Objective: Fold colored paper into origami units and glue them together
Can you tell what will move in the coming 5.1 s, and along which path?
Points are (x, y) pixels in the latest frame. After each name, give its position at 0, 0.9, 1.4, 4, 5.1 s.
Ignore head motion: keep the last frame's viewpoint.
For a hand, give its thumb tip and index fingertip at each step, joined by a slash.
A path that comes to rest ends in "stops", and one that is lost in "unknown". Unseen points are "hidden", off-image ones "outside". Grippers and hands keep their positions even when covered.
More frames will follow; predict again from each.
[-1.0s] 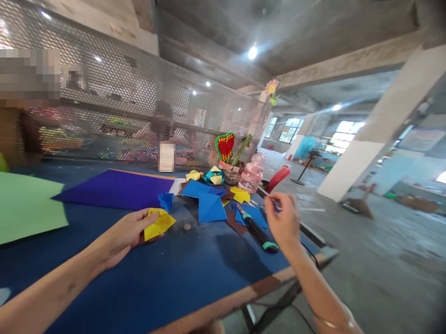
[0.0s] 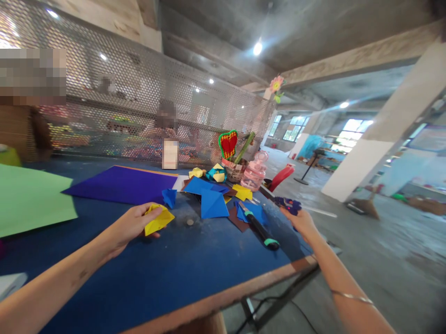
blue hot glue gun: (278, 208) (266, 206) (261, 218) (264, 220) (184, 210)
left hand: (169, 207)/(168, 211) (169, 207)/(170, 209) (171, 210)/(171, 211) (173, 213)/(173, 215) (160, 210)/(163, 206)

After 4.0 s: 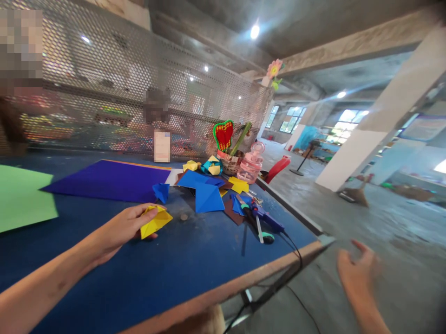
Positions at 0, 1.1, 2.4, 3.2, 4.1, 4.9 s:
yellow folded origami piece: (155, 222) (147, 212) (144, 210) (145, 212) stops
blue hot glue gun: (261, 213) (175, 207) (165, 224) (169, 222) stops
left hand: (164, 209)/(166, 211) (150, 207)/(155, 202) (137, 207)/(141, 212) (139, 208)/(143, 213) stops

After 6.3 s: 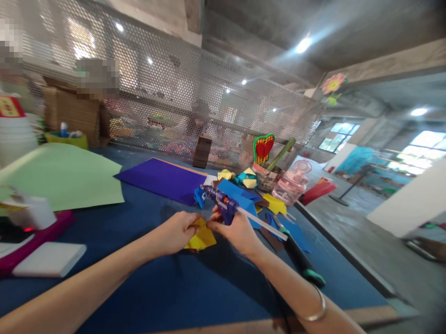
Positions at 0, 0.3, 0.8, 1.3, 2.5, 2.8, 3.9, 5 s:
yellow folded origami piece: (201, 236) (202, 238) (202, 240) (200, 242) (202, 241) (202, 240) (178, 198) (187, 214)
blue hot glue gun: (223, 204) (222, 207) (218, 208) (224, 205) (222, 209) (222, 210) (234, 206) (236, 203)
left hand: (201, 231)/(204, 234) (199, 231)/(205, 235) (197, 235)/(206, 236) (193, 231)/(194, 240) (195, 233)/(198, 241) (195, 233)/(198, 240) (184, 191)/(182, 195) (198, 207)/(197, 205)
right hand: (208, 223)/(213, 214) (208, 225)/(213, 216) (207, 228)/(210, 219) (205, 233)/(213, 218) (206, 230)/(208, 226) (206, 230)/(208, 224) (223, 215)/(220, 212) (218, 216)/(224, 210)

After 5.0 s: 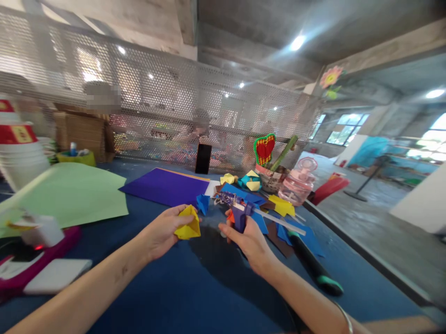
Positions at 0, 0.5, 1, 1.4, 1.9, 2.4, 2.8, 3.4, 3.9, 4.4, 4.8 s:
yellow folded origami piece: (188, 223) (202, 238) (208, 241) (190, 218) (191, 223) (191, 227) stops
blue hot glue gun: (237, 209) (229, 214) (231, 212) (229, 221) (219, 234) (216, 244) stops
left hand: (199, 215)/(197, 213) (211, 225)/(203, 228) (208, 228)/(212, 235) (190, 214)/(194, 215) (188, 215)/(191, 220) (190, 218)/(195, 224) (190, 218)/(192, 228) (188, 217)/(190, 226) (188, 219)/(190, 228) (186, 217)/(189, 226) (189, 219)/(189, 230)
right hand: (219, 223)/(225, 216) (210, 237)/(217, 223) (217, 228)/(219, 221) (220, 229)/(221, 234) (222, 241)/(222, 243) (221, 244)/(218, 242) (220, 245)/(220, 240) (222, 243)/(223, 242) stops

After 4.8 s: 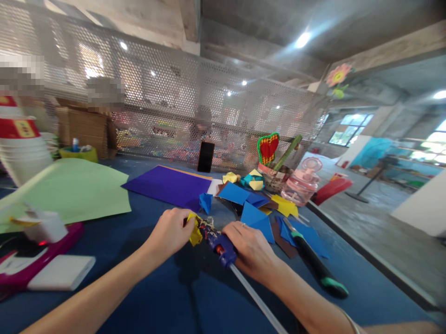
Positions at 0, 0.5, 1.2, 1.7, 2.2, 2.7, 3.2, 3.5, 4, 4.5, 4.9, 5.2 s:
yellow folded origami piece: (194, 229) (194, 229) (195, 229) (192, 224) (210, 250) (210, 253) (210, 253) (211, 253) (214, 251) (207, 228) (206, 232) (208, 232)
blue hot glue gun: (222, 246) (221, 246) (221, 246) (223, 243) (240, 209) (234, 216) (222, 223) (222, 224) (239, 207) (240, 204) (234, 210) (232, 209)
left hand: (192, 217)/(192, 229) (191, 217)/(193, 227) (192, 218)/(191, 230) (188, 214)/(190, 222) (209, 235)/(210, 247) (209, 238)/(211, 249) (207, 237)/(210, 248) (209, 237)/(211, 246) (211, 235)/(212, 244) (209, 231)/(212, 215) (214, 223)/(208, 222) (216, 224)/(207, 222)
right hand: (224, 243)/(225, 243) (224, 242)/(225, 242) (223, 244)/(225, 242) (227, 241)/(227, 240) (225, 224)/(230, 220) (219, 237)/(223, 230) (220, 237)/(222, 222) (221, 237)/(222, 220) (230, 216)/(237, 211) (230, 216)/(238, 212) (219, 230)/(231, 215) (217, 233)/(230, 217)

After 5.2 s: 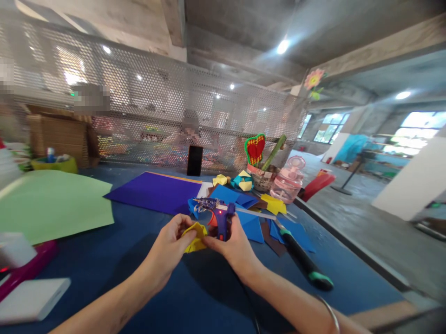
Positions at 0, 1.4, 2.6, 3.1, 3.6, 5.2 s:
yellow folded origami piece: (195, 238) (193, 244) (178, 232) (177, 237) (179, 239) (175, 233)
blue hot glue gun: (220, 212) (223, 211) (210, 230) (205, 232) (205, 232) hidden
left hand: (202, 229)/(194, 228) (191, 232)/(194, 234) (177, 224)/(181, 225) (175, 228)/(179, 231) (175, 229)/(180, 231) (176, 225)/(177, 226)
right hand: (204, 238)/(218, 220) (214, 230)/(221, 214) (207, 241)/(209, 242) (204, 244)/(205, 242) (203, 244)/(206, 242) unknown

